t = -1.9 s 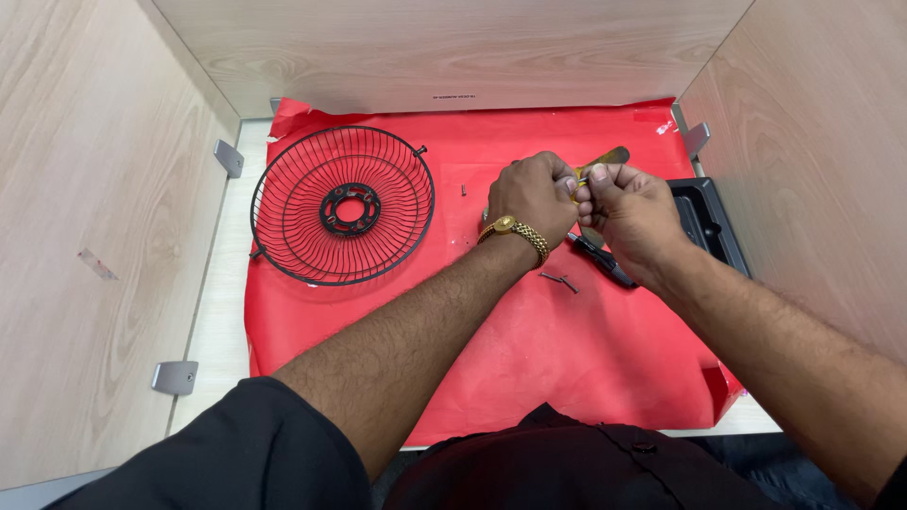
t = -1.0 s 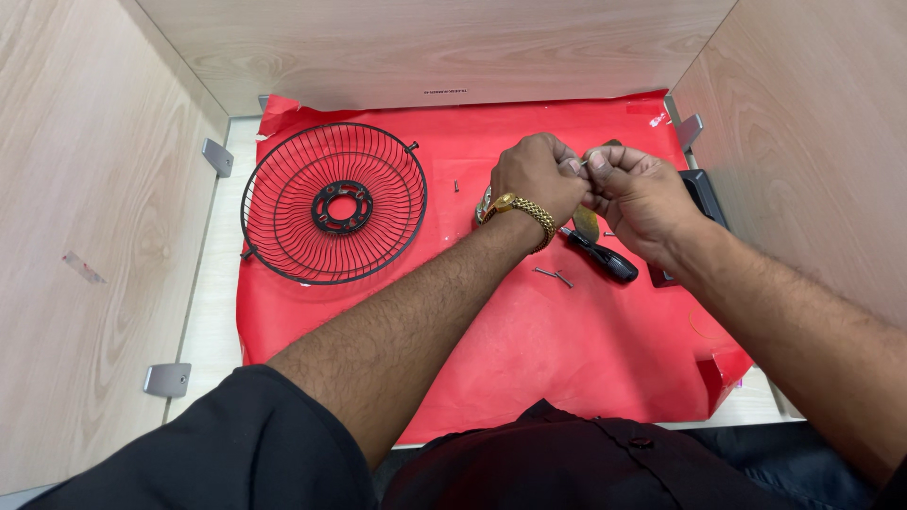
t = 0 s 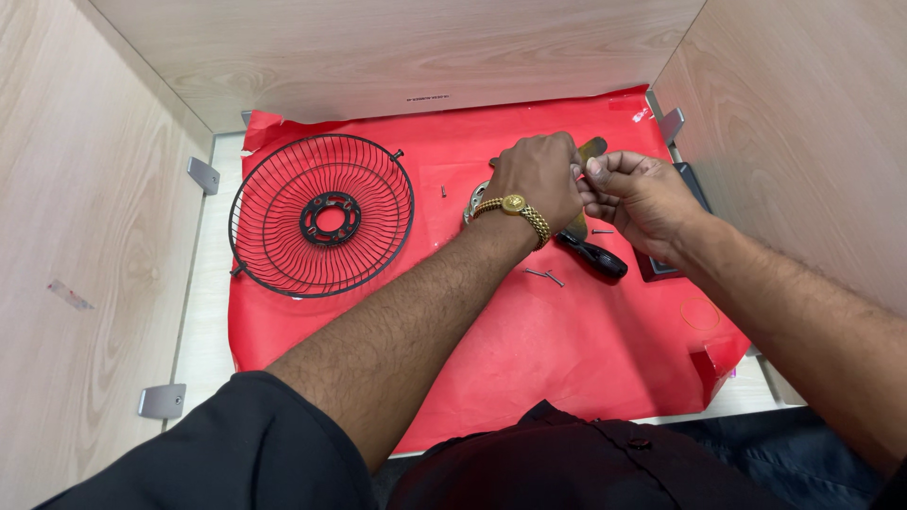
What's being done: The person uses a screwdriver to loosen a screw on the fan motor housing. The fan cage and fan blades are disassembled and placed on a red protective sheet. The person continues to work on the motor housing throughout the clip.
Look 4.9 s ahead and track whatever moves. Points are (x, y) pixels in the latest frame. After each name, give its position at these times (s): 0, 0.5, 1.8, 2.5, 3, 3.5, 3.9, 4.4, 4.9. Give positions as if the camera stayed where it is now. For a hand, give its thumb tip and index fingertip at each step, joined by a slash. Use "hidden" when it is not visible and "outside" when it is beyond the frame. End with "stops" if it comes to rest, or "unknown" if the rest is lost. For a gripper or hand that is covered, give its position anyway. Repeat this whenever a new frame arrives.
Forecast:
small metal bolt: (582, 173) (589, 168) (604, 159) (602, 162) (594, 168) (595, 166) (601, 159) (597, 163) (601, 168)
left hand: (575, 173)/(567, 170) (578, 171)/(573, 169) (590, 157)/(586, 159) (592, 160)/(585, 164) (590, 178)/(577, 172) (586, 159)/(580, 159) (592, 162)/(588, 157) (585, 164)/(583, 164) (587, 168)/(585, 167)
right hand: (594, 163)/(591, 169) (600, 159)/(597, 164) (621, 142)/(611, 154) (616, 143)/(608, 161) (604, 155)/(595, 179) (607, 151)/(597, 164) (611, 144)/(607, 171) (607, 153)/(605, 186) (618, 141)/(606, 190)

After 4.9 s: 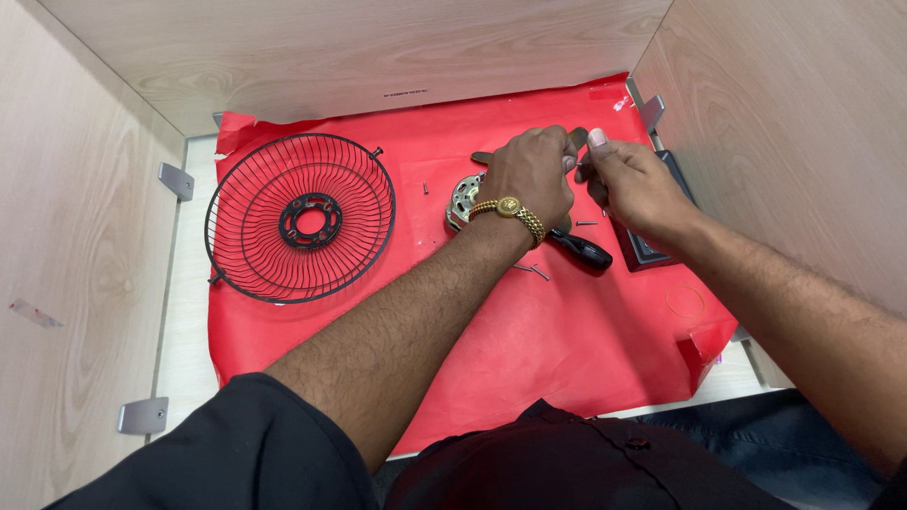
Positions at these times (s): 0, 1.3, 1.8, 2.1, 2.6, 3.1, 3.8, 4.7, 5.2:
small metal bolt: (580, 162) (569, 160) (563, 163) (563, 161) (567, 164) (562, 162) stops
left hand: (566, 162)/(563, 161) (556, 162)/(554, 142) (554, 161)/(551, 143) (554, 160)/(550, 140) (551, 161)/(548, 144) (547, 162)/(544, 143) (557, 163)/(555, 145) (553, 161)/(551, 132) (545, 157)/(532, 130)
right hand: (595, 133)/(586, 184) (579, 150)/(576, 180) (574, 160)/(571, 180) (576, 149)/(565, 172) (603, 130)/(567, 176) (578, 138)/(562, 180) (566, 156)/(568, 178) (582, 143)/(570, 168) (568, 129)/(562, 171)

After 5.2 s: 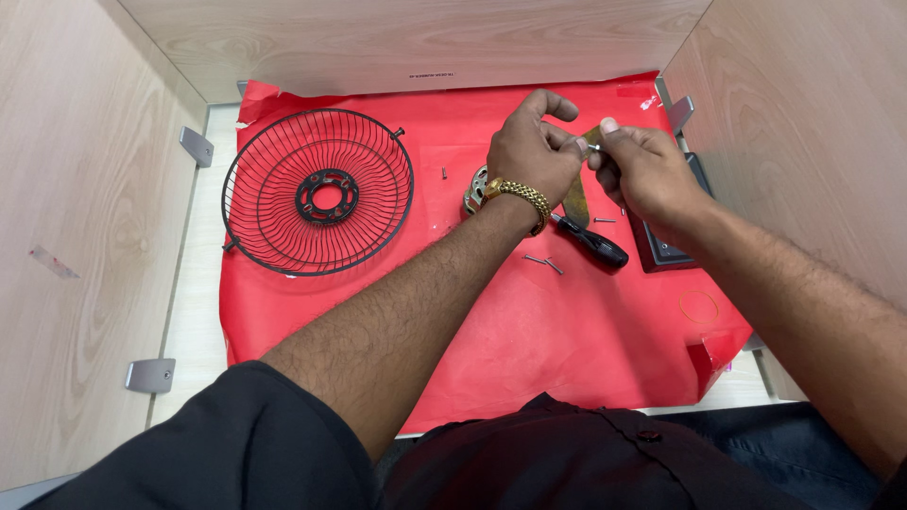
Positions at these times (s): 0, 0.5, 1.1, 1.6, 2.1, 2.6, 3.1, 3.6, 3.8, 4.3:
small metal bolt: (592, 147) (582, 138) (578, 148) (587, 153) (596, 151) (603, 165) (596, 169) stops
left hand: (577, 146)/(566, 118) (569, 141)/(557, 115) (561, 151)/(562, 121) (575, 153)/(579, 119) (587, 154)/(585, 120) (590, 165)/(591, 119) (588, 173)/(598, 125) (592, 177)/(604, 130) stops
right hand: (604, 118)/(593, 162) (593, 127)/(592, 143) (598, 128)/(588, 155) (590, 138)/(591, 170) (607, 145)/(609, 161) (610, 137)/(608, 186) (600, 158)/(608, 185) (622, 142)/(608, 191) (606, 156)/(614, 205) (613, 164)/(619, 189)

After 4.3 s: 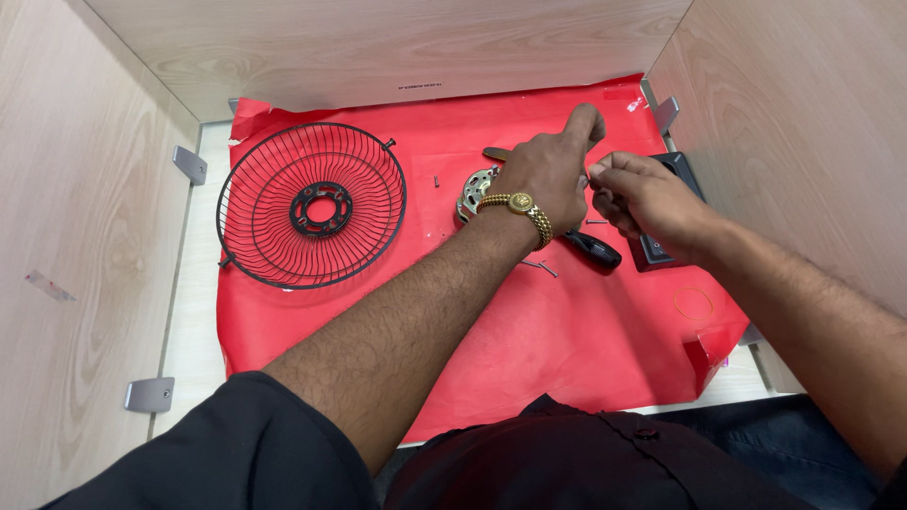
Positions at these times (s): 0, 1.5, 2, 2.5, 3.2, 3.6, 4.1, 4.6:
black-handled screwdriver: (580, 241) (580, 241) (580, 241) (580, 241) (560, 236) (569, 222) (563, 187) (575, 175)
silver fan motor: (476, 193) (476, 193) (476, 193) (484, 195) (492, 198) (499, 199) (497, 226) (491, 227)
left hand: (579, 180)/(589, 135) (571, 186)/(594, 139) (587, 200)/(603, 153) (539, 192)/(544, 154) (504, 238)/(474, 164) (514, 236)/(483, 166) (509, 260)/(485, 198) (512, 266)/(478, 195)
right hand: (599, 167)/(606, 192) (591, 160)/(604, 207) (601, 183)/(610, 209) (687, 166)/(670, 193) (574, 268)/(581, 235) (586, 252)/(593, 229) (569, 167)/(585, 150) (593, 140)/(629, 120)

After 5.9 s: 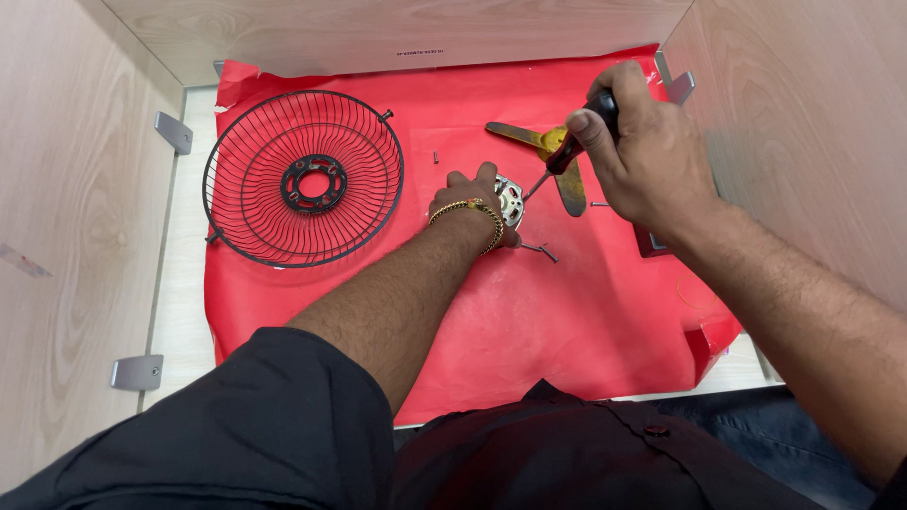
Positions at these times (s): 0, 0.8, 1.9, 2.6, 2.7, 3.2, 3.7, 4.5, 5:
black-handled screwdriver: (570, 149) (556, 152) (552, 154) (564, 148) (563, 150) (558, 154) (562, 159) (546, 157) (550, 157)
left hand: (517, 248)/(485, 177) (512, 252)/(489, 181) (505, 251)/(487, 185) (508, 256)/(489, 179) (508, 256)/(490, 179) (508, 260)/(486, 183) (497, 273)/(487, 185) (481, 263)/(485, 183) (486, 258)/(478, 182)
right hand: (574, 115)/(606, 98) (565, 121)/(601, 118) (577, 121)/(595, 93) (575, 91)/(594, 93) (579, 117)/(583, 89) (564, 114)/(586, 114) (560, 116)/(598, 110) (562, 127)/(585, 87) (585, 131)/(587, 100)

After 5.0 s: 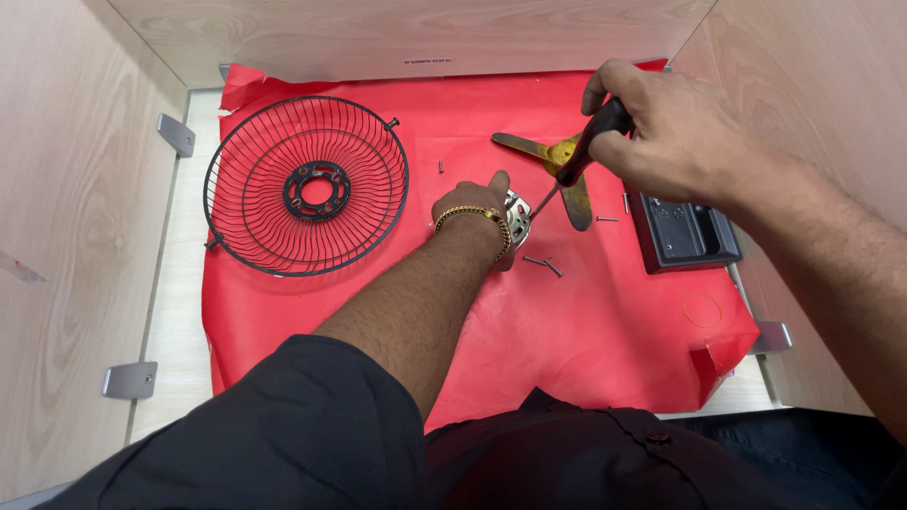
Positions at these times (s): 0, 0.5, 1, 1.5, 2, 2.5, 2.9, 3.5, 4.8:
right hand: (604, 141)/(606, 112) (573, 107)/(605, 105) (570, 121)/(617, 100) (593, 123)/(605, 94) (588, 111)/(609, 109) (584, 121)/(611, 112) (586, 132)/(610, 99) (590, 110)/(611, 101) (572, 148)/(610, 115)

